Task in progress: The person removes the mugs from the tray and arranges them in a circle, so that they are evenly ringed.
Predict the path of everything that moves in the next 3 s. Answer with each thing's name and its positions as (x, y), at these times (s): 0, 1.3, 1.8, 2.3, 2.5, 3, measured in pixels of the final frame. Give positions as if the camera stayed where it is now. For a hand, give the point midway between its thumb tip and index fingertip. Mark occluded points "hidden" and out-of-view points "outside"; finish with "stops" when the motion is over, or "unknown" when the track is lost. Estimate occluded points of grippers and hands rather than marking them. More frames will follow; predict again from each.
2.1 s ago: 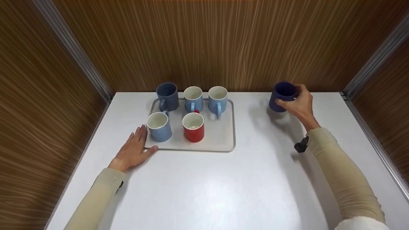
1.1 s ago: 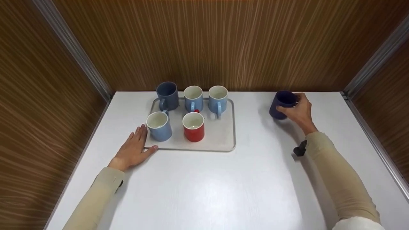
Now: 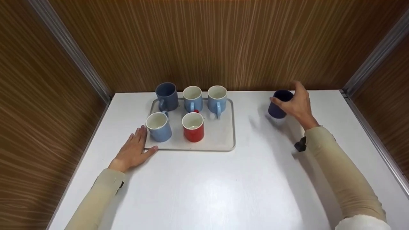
right hand: (284, 90) (211, 114) (201, 121) (195, 125) stops

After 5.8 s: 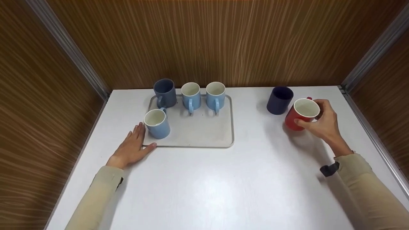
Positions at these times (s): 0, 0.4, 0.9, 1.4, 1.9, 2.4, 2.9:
right hand: (307, 110) (309, 106) (307, 105) (305, 104) (305, 104) (305, 97) (264, 83)

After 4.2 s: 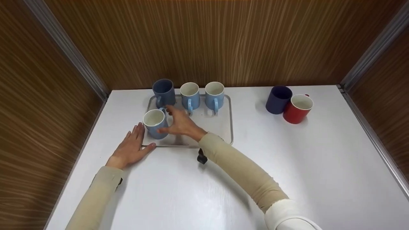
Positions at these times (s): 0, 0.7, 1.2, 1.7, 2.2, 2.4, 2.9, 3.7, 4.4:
light blue mug: (156, 124) (156, 123) (156, 124) (161, 124) (179, 128) (192, 127) (227, 125) (286, 116) (311, 124)
right hand: (165, 117) (159, 120) (160, 119) (165, 119) (182, 124) (195, 124) (231, 120) (291, 112) (316, 120)

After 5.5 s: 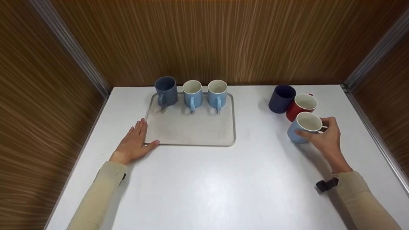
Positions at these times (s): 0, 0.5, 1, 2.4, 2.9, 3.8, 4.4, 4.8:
right hand: (311, 123) (310, 122) (310, 121) (272, 96) (239, 94) (221, 103) (225, 103) (232, 100)

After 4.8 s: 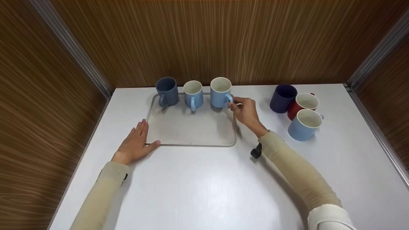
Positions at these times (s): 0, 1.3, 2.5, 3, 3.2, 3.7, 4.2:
light blue mug: (220, 92) (253, 105) (265, 104) stops
right hand: (232, 100) (270, 111) (276, 112) (280, 113) (280, 112) (281, 111) (283, 108)

